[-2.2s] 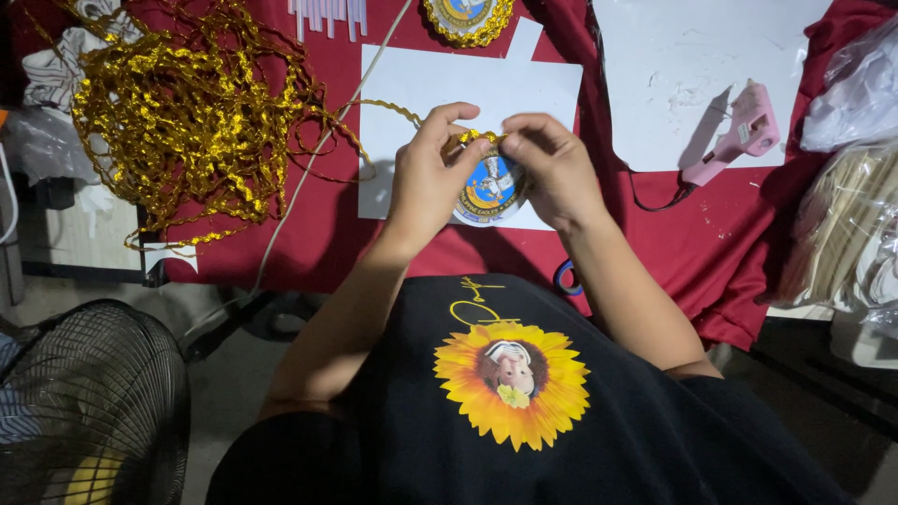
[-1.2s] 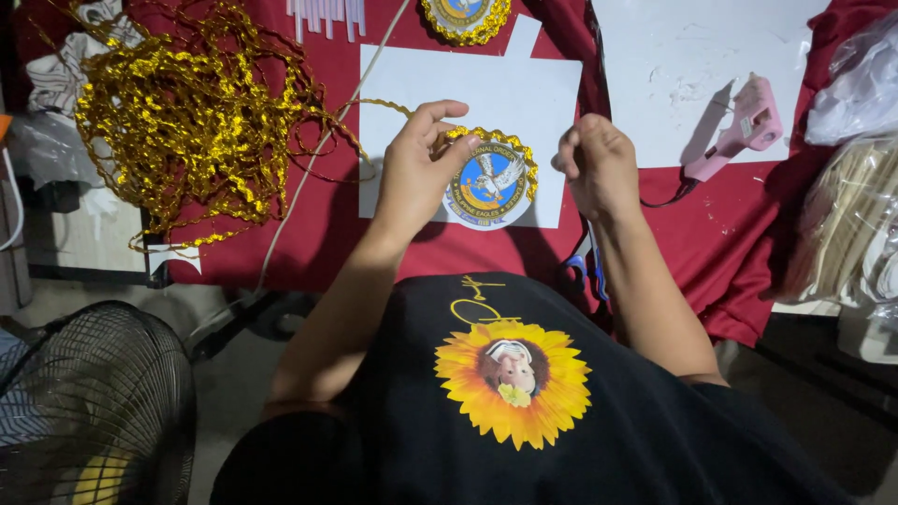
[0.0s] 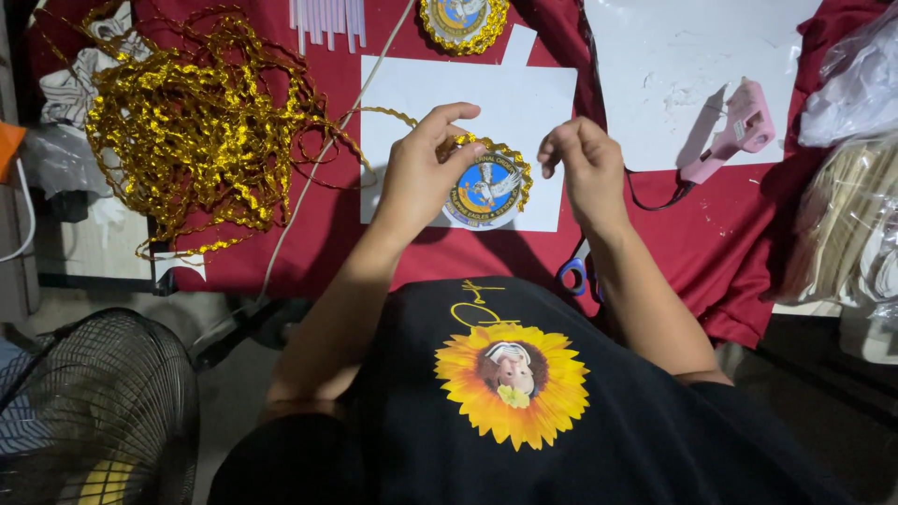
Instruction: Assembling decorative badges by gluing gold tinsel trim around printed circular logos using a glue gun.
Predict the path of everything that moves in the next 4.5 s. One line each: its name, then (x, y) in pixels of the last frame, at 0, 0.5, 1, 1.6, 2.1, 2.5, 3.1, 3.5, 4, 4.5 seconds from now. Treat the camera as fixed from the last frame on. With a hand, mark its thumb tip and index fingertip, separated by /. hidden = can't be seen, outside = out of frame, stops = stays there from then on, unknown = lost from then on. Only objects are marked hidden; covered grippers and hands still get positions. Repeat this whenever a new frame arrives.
round blue and gold logo badge: (485, 187) (485, 179) (485, 186) (450, 179) (421, 175) (428, 188) (476, 157) (446, 119) hidden hidden
gold tinsel trim strand: (396, 114) (395, 113) (390, 111) (382, 99) (403, 84) (416, 73) (430, 57) (426, 54) (421, 76) (418, 73)
small white paper sheet: (470, 132) (470, 132) (470, 132) (470, 132) (468, 143) (479, 130) (489, 134) stops
left hand: (483, 149)/(475, 113) (492, 151)/(490, 129) (486, 155)/(487, 138) (468, 144)/(475, 119) (437, 157)/(453, 139) (436, 155)/(455, 156) (491, 133)/(494, 134) (444, 125)/(459, 118) (462, 140)/(465, 134) (450, 136)/(460, 131)
right hand: (562, 128)/(553, 148) (509, 153)/(509, 163) (583, 108)/(577, 131) (538, 127)/(539, 135) (467, 151)/(453, 112) (531, 101)/(522, 76) (767, 81)/(749, 98) (636, 109)/(632, 111) (488, 163)/(489, 137) (589, 123)/(586, 136)

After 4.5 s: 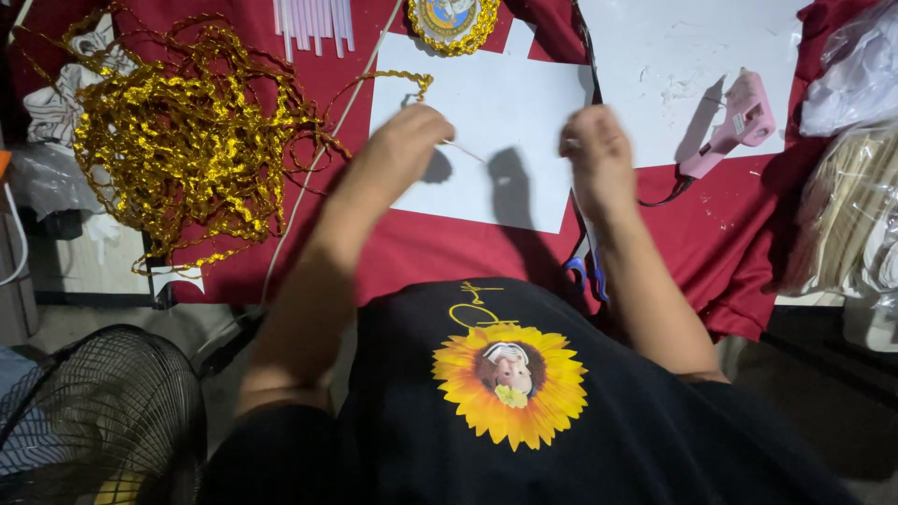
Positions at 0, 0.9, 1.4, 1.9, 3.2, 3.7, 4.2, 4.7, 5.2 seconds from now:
gold tinsel trim strand: (404, 76) (419, 54) (418, 57) (421, 63) stops
pink glue gun: (739, 119) (739, 119) (739, 119) (761, 86) (534, 124) (531, 124) (532, 124) (536, 120) (538, 119)
left hand: (440, 138)/(450, 133) (463, 155)/(466, 138) (459, 152)/(451, 140) (470, 150)/(460, 141) (456, 140)/(456, 132) stops
right hand: (582, 117)/(579, 131) (516, 175)/(546, 137) (726, 166)/(751, 179) (737, 109)/(735, 102) (535, 141)/(538, 140) (530, 140)/(537, 142) (533, 140)/(537, 140) (537, 135)/(538, 139) (539, 133)/(540, 138)

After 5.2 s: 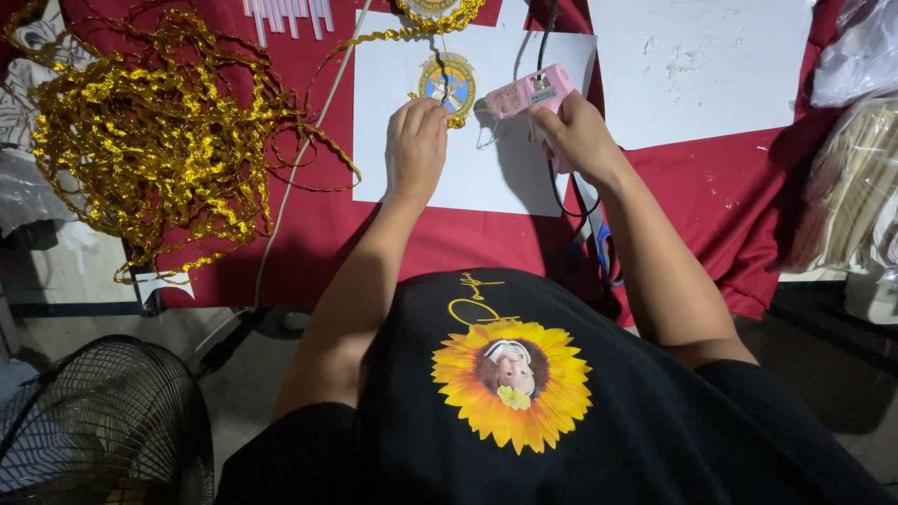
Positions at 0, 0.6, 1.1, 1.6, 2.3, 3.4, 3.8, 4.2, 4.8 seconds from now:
gold tinsel trim strand: (407, 35) (407, 35) (407, 36) (408, 34) (407, 31) (416, 38) (463, 45) (482, 48) (494, 39)
pink glue gun: (533, 93) (540, 83) (543, 75) (541, 67) (610, 67) (747, 93) stops
left hand: (444, 119)/(443, 109) (446, 119)/(443, 109) (445, 119)/(443, 110) (446, 119)/(443, 109) (446, 117)/(443, 108) (452, 119)/(460, 98) (457, 143)/(455, 118) (462, 147)/(472, 126) (461, 150)/(477, 121)
right hand: (534, 107)/(535, 111) (539, 99)/(540, 103) (542, 90)/(545, 98) (540, 81)/(543, 88) (596, 98)/(598, 85) (459, 135)/(462, 112) (490, 111)/(492, 108) (514, 99)/(511, 103) (507, 86)/(505, 90)

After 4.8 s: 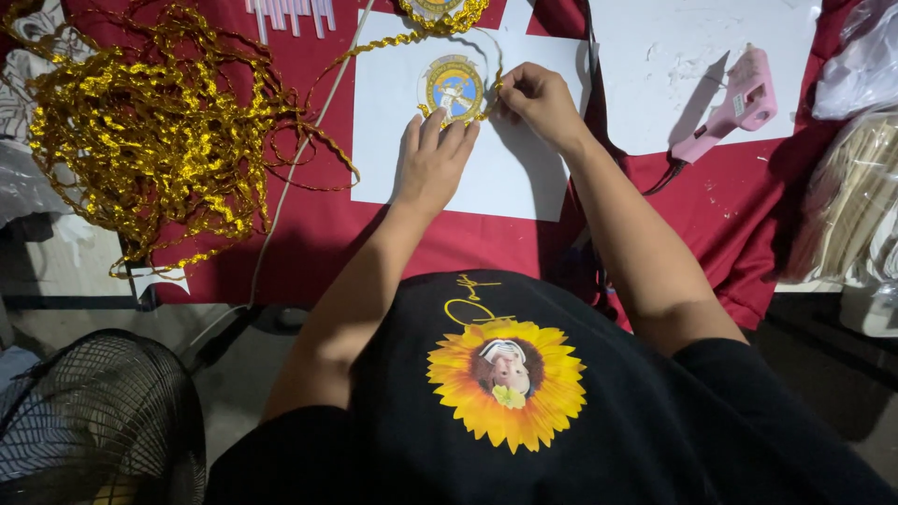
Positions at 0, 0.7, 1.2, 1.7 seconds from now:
right hand: (503, 89)/(502, 92) (491, 104)/(495, 83) (489, 92)/(490, 91) (488, 89)/(489, 87)

